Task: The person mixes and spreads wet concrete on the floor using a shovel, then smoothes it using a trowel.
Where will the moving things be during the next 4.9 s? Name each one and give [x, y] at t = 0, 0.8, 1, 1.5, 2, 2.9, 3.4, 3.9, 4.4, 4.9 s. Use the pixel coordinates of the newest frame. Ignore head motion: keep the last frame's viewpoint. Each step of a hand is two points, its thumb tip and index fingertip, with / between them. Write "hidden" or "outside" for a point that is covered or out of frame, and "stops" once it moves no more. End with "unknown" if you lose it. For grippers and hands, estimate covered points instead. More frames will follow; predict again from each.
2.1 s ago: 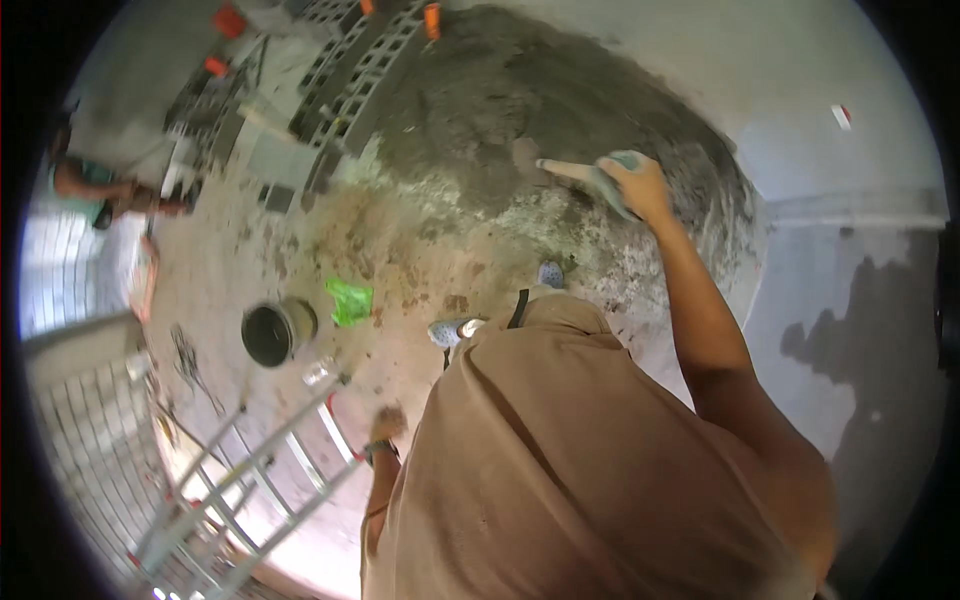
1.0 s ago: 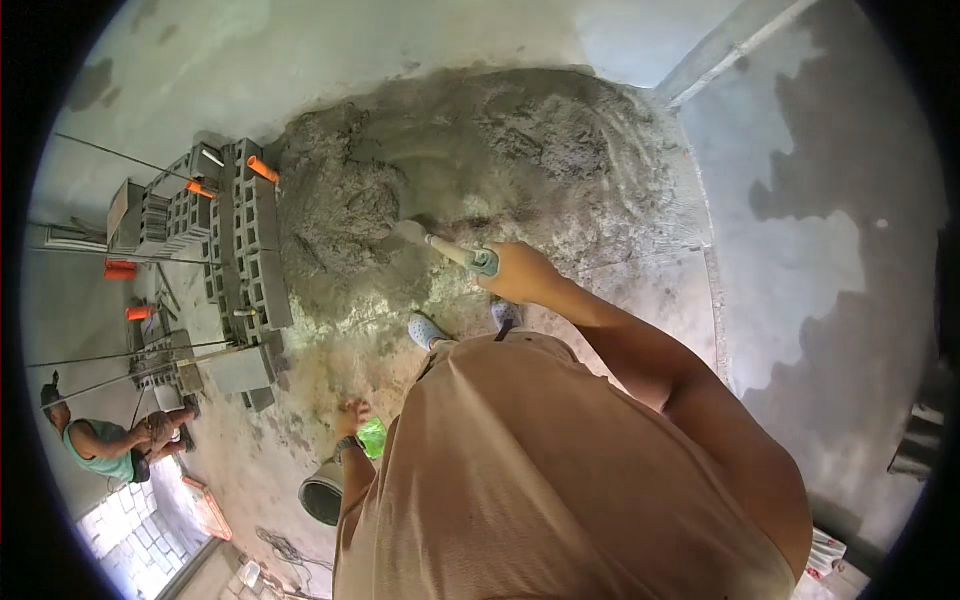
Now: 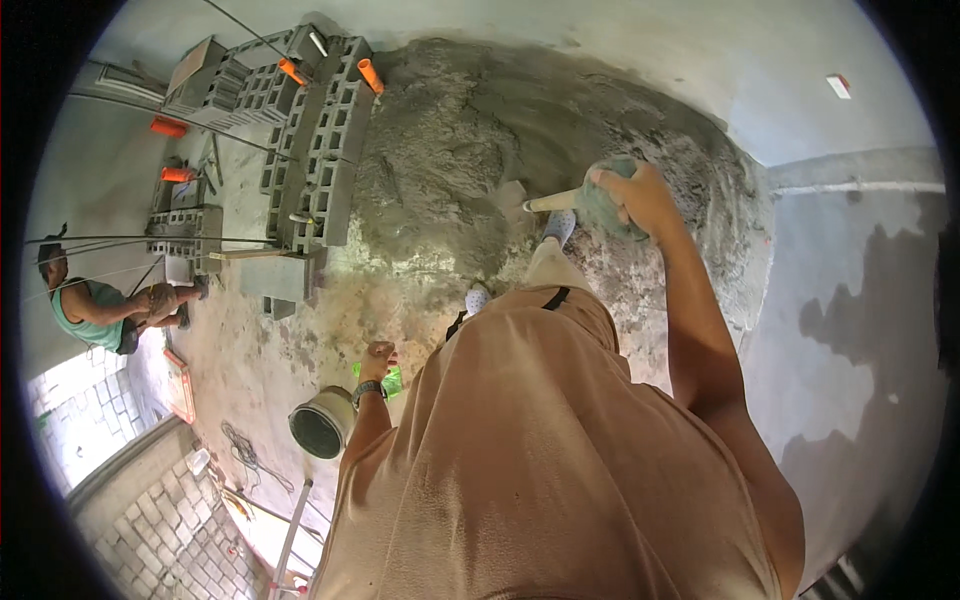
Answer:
shovel with wooden shaft and D-grip: [555, 201] [562, 106] [556, 111] [513, 120] [478, 139] [530, 212] [590, 285] [589, 294] [556, 214] [518, 123]
left hand: [394, 341]/[391, 341] [450, 266]/[440, 268] [428, 285]/[425, 293] [388, 254]/[388, 259] [380, 263]/[380, 270] [415, 317]/[413, 322] [502, 340]/[487, 304] outside [435, 320]/[425, 309] [380, 235]/[381, 236]
right hand: [595, 174]/[603, 181] [584, 49]/[589, 56] [577, 53]/[583, 58] [535, 43]/[549, 48] [490, 75]/[515, 78] [557, 169]/[567, 164] [647, 302]/[653, 279] [631, 317]/[637, 300] [622, 228]/[628, 211] [599, 80]/[606, 72]

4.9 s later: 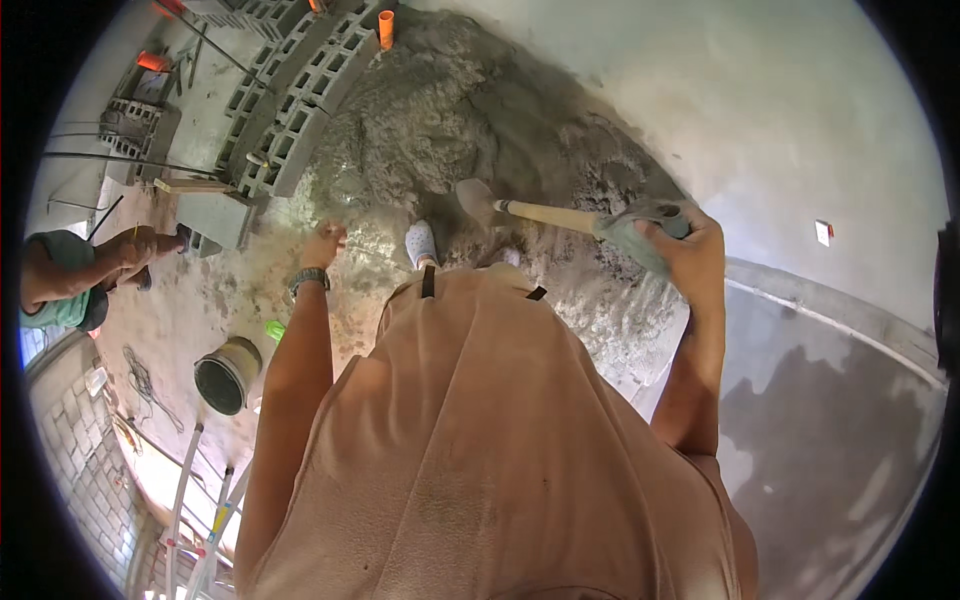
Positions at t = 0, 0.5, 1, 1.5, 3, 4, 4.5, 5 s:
shovel with wooden shaft and D-grip: [552, 216] [617, 120] [646, 4] outside outside [551, 19] outside outside
left hand: [345, 226]/[343, 225] [543, 155]/[533, 110] [643, 25]/[642, 15] [526, 11]/outside outside [533, 39]/[532, 35] outside outside
right hand: [650, 221]/[657, 210] [727, 104]/[735, 109] outside/[774, 23] outside outside outside outside outside

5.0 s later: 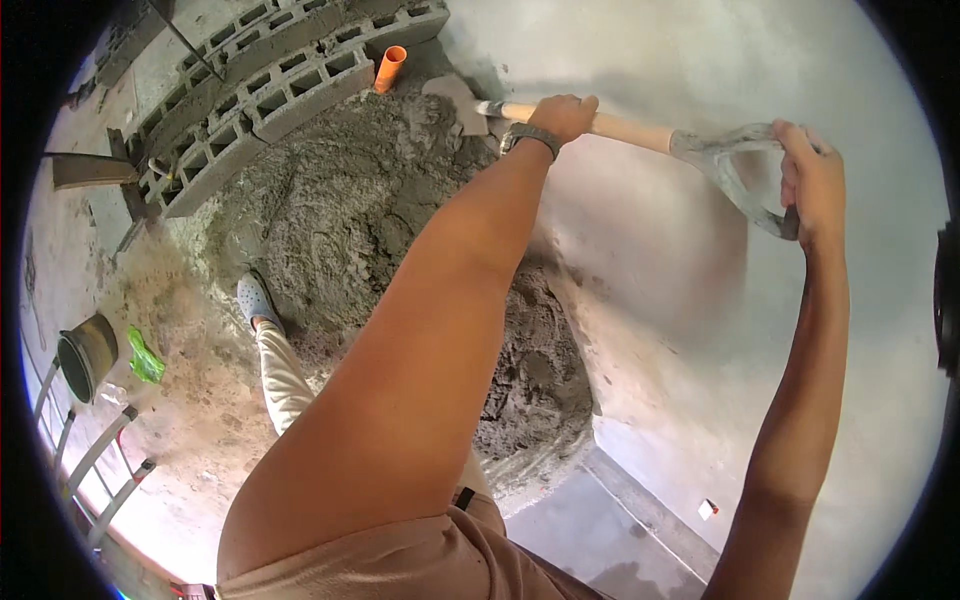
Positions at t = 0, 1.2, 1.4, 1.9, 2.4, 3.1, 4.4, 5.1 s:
shovel with wooden shaft and D-grip: [615, 127] [519, 180] [519, 219] [296, 383] [317, 492] [388, 555] [514, 524] [625, 514]
left hand: [584, 113]/[581, 111] [483, 148]/[482, 145] [474, 197]/[474, 191] [156, 364]/[154, 335] [133, 452]/[132, 442] [158, 509]/[154, 494] [187, 509]/[189, 502] [271, 547]/[264, 533]
right hand: [776, 120]/[779, 149] [669, 261]/[705, 288] [765, 371]/[787, 389] [290, 591]/outside outside/[354, 597] outside [565, 583]/[566, 582] [701, 573]/[698, 574]

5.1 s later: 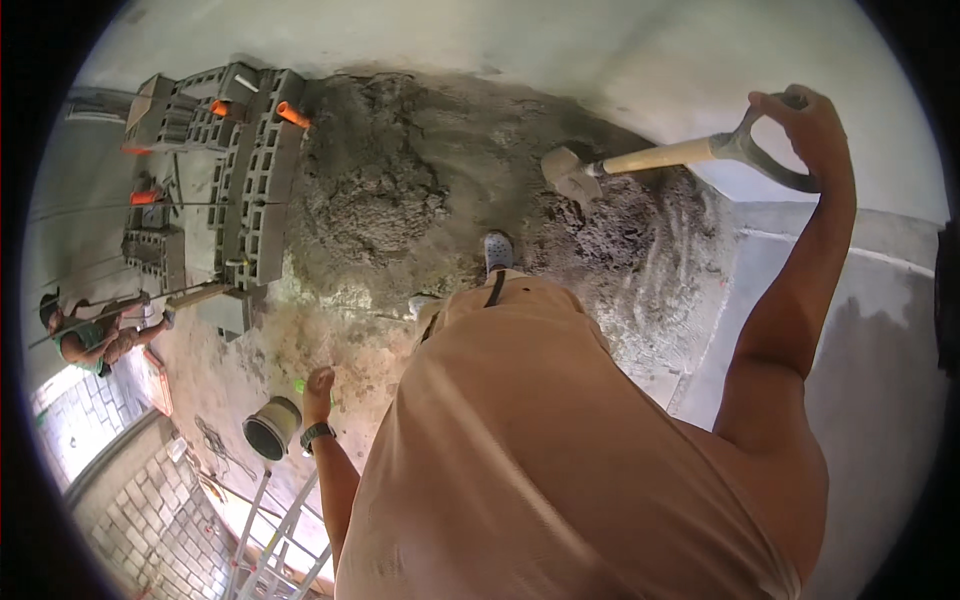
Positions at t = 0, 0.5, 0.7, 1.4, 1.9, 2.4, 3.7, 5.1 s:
shovel with wooden shaft and D-grip: [660, 156] [634, 103] [637, 98] [627, 102] stops
pointed trowel with yellow handle: [235, 262] [235, 262] [235, 262] [235, 262] [235, 262] [235, 262] [233, 258] [413, 383]
left hand: [328, 370]/[327, 365] [351, 386]/[351, 386] [348, 384]/[346, 382] [348, 460]/[351, 458] [281, 420]/[281, 415] unknown
right hand: [759, 93]/[780, 112] [670, 16]/[697, 19] outside [488, 214]/[497, 215] [407, 269]/[415, 266] [288, 262]/[288, 258] [227, 261]/[234, 250] [421, 405]/[421, 418]

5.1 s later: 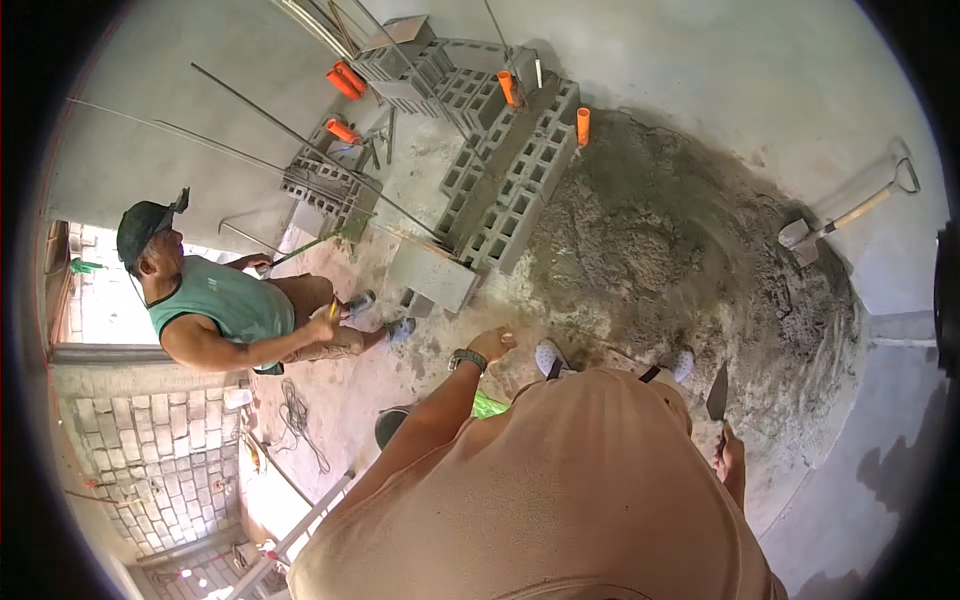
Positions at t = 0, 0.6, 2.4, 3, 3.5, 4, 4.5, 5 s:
pointed trowel with yellow handle: [718, 402] [808, 403] [711, 225] [701, 181] [669, 201] [724, 167] [711, 166] [685, 199]
left hand: [516, 339]/[510, 327] [641, 327]/[629, 315] [723, 215]/[715, 213] [720, 189]/[718, 182] [732, 186]/[731, 182] stops
right hand: [728, 421]/[719, 437] [802, 413]/[791, 424] [713, 231]/[712, 240] [695, 192]/[697, 200] [680, 219]/[684, 216] [731, 174]/[738, 176] [718, 177]/[723, 183] [708, 214]/[707, 211]

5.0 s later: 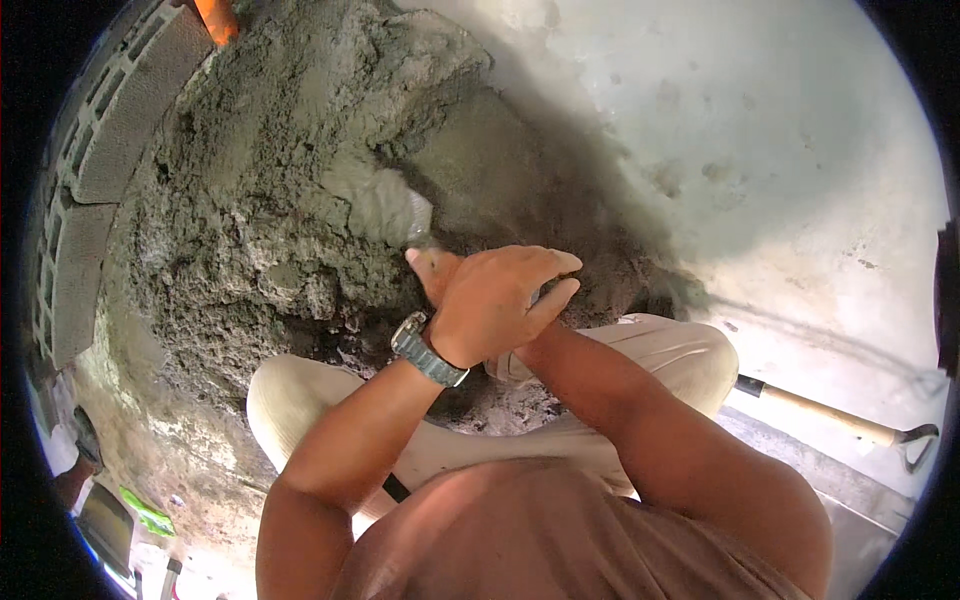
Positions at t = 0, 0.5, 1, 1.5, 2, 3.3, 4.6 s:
pointed trowel with yellow handle: [396, 213] [459, 39] [411, 111] [346, 229] [454, 55] [474, 88] [412, 84]
left hand: [568, 285]/[569, 262] [545, 277]/[544, 254] [535, 300]/[534, 277] [572, 297]/[569, 279] [505, 312]/[502, 287] [513, 294]/[507, 274] [522, 302]/[519, 281]
right hand: [456, 253]/[453, 250] [496, 100]/[513, 109] [438, 132]/[453, 163] [397, 271]/[420, 254] [480, 66]/[498, 85] [492, 100]/[507, 115] [444, 123]/[467, 120]

